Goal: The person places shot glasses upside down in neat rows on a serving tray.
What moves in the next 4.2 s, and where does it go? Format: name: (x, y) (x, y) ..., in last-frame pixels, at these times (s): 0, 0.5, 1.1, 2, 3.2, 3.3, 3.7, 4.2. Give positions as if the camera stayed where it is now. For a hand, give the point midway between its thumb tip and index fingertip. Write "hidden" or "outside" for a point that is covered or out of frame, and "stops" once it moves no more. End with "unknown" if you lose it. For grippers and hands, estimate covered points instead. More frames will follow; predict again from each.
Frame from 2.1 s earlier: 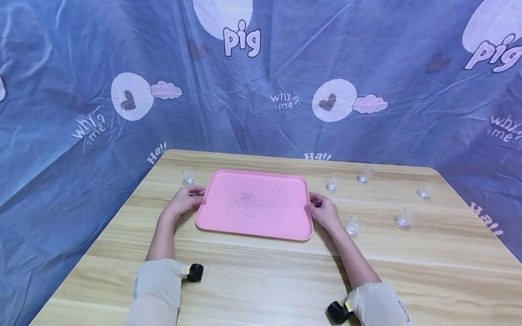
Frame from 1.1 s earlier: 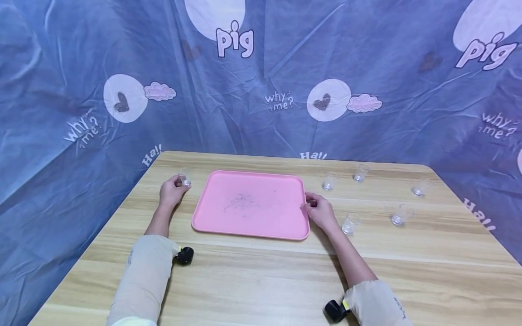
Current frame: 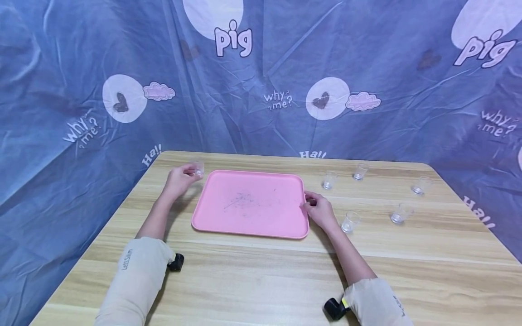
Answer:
clear shot glass: (197, 170) (210, 171) (212, 170) (211, 188) (209, 192) stops
left hand: (203, 172) (209, 174) (208, 172) (217, 182) (212, 184) (208, 184) (202, 194) (205, 196)

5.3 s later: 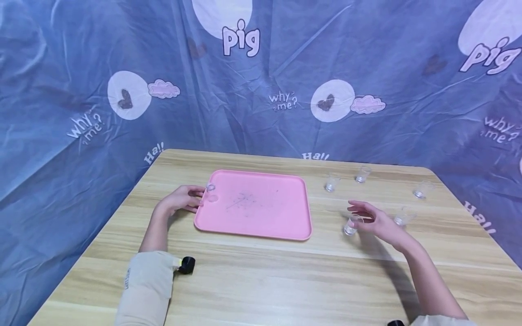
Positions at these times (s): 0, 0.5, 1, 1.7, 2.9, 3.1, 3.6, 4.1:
clear shot glass: (352, 225) (353, 226) (353, 225) (342, 214) (293, 187) (285, 186) (265, 183) (248, 183)
right hand: (358, 215) (355, 228) (356, 231) (346, 219) (298, 195) (290, 192) (270, 189) (254, 189)

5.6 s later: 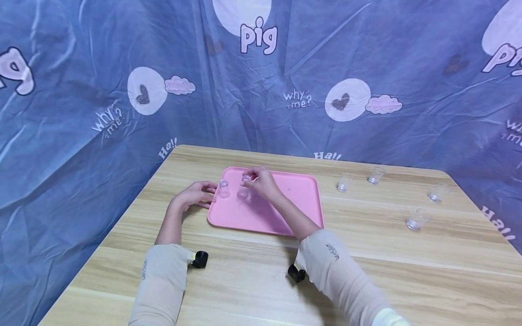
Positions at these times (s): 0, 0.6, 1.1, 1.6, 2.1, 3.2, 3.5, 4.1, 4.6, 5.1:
right hand: (246, 180) (238, 184) (236, 183) (245, 176) (288, 166) (357, 175) (353, 182) (349, 189) (350, 189) (343, 184)

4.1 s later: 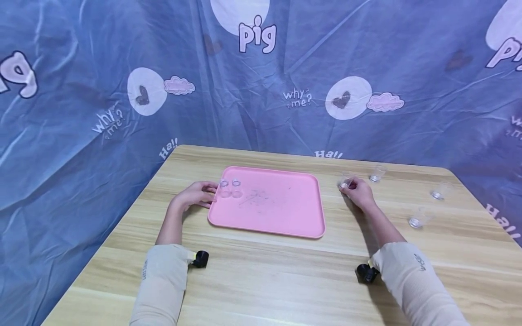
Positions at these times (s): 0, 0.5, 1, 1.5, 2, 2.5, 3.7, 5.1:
clear shot glass: (346, 182) (345, 181) (338, 181) (319, 174) (298, 174) (278, 176) (258, 184) (250, 187)
right hand: (350, 188) (351, 188) (343, 183) (324, 178) (302, 177) (281, 180) (268, 188) (252, 182)

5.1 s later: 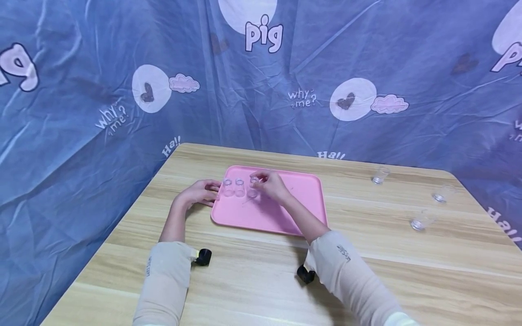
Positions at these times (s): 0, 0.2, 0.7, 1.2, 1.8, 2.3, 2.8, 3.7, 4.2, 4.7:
right hand: (255, 182) (255, 182) (253, 183) (254, 182) (290, 167) (362, 170) (409, 183) (439, 207) (432, 216) (427, 222)

